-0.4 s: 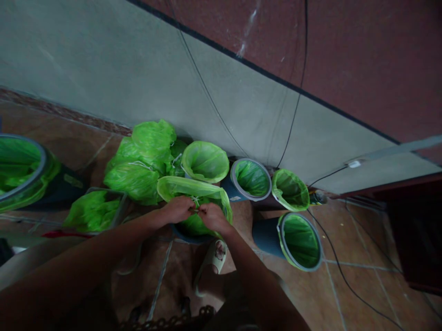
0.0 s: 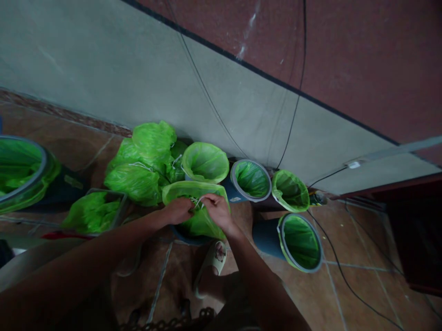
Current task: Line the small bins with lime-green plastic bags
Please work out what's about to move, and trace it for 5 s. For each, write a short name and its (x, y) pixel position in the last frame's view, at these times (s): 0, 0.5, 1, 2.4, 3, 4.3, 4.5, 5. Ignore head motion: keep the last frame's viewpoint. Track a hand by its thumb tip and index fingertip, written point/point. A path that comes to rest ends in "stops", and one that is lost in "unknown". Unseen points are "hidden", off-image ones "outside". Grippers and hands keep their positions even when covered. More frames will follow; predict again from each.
left hand: (191, 215)/(191, 215) (203, 209)/(199, 216) (199, 221)/(193, 228) unknown
right hand: (203, 199)/(198, 203) (222, 192)/(219, 188) (224, 196)/(221, 194) (208, 201)/(197, 200) (210, 202)/(200, 201) (202, 193)/(199, 193) (204, 190)/(200, 190) (222, 176)/(216, 177)

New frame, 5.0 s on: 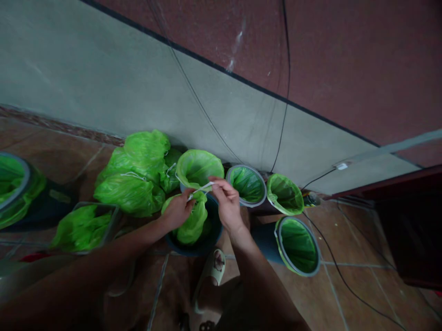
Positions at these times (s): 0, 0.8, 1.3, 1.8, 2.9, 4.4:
left hand: (194, 201)/(196, 194) (197, 172)/(200, 166) (199, 189)/(202, 195) (216, 218)/(213, 224) (202, 208)/(206, 207) (205, 201)/(205, 204)
right hand: (217, 186)/(212, 187) (201, 197)/(199, 205) (234, 180)/(233, 177) (230, 178)/(223, 176) (205, 204)/(199, 206) (222, 191)/(219, 191)

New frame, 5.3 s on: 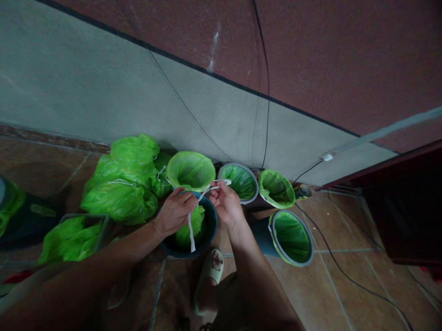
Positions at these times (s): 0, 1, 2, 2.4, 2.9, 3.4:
left hand: (196, 204)/(195, 208) (190, 205)/(186, 211) (196, 198)/(197, 202) (194, 196)/(193, 198) (191, 200)/(191, 200) (193, 199)/(194, 198)

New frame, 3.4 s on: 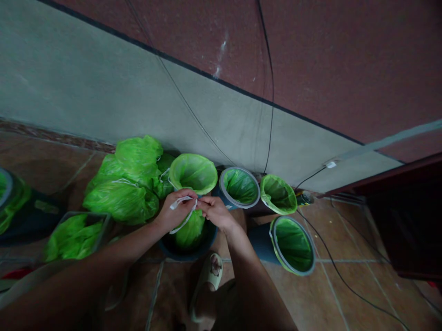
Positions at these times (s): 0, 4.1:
filled lime-green bag with white drawstring: (189, 227) (101, 185)
left hand: (195, 201)/(197, 201) (155, 179)/(165, 177)
right hand: (195, 202)/(193, 208) (104, 193)/(106, 185)

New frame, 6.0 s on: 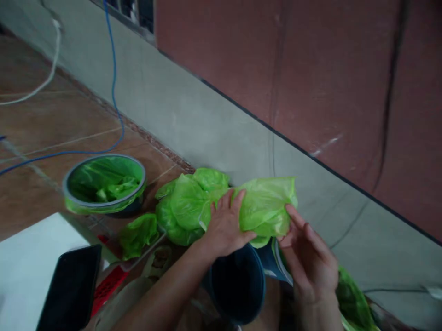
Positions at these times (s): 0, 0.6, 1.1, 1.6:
empty lime-green plastic bag: (259, 208) (285, 290) (270, 283) (266, 264)
left hand: (255, 236)/(246, 194) (275, 254)/(270, 254) (263, 247)/(255, 248) (274, 253)/(265, 253)
right hand: (304, 225)/(287, 210) (286, 326)/(304, 285) (312, 307)/(303, 299) (273, 322)/(278, 283)

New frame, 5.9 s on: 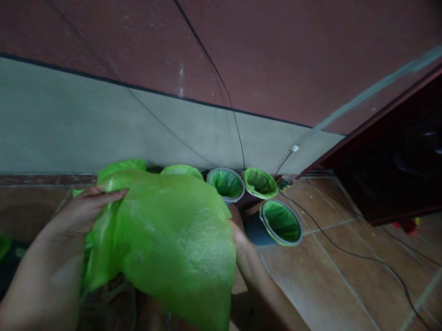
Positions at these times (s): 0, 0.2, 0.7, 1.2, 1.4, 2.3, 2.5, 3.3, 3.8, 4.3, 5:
empty lime-green plastic bag: (169, 239) (163, 233) (162, 215) (166, 209) (166, 208) (172, 201) (173, 199) (175, 222) (177, 219) (165, 209) (162, 209)
left hand: (131, 198)/(132, 190) (128, 199)/(125, 197) (122, 195)/(120, 190) (114, 190)/(111, 183) (109, 187)/(102, 175) (109, 184)/(107, 181) (110, 180)/(105, 178) unknown

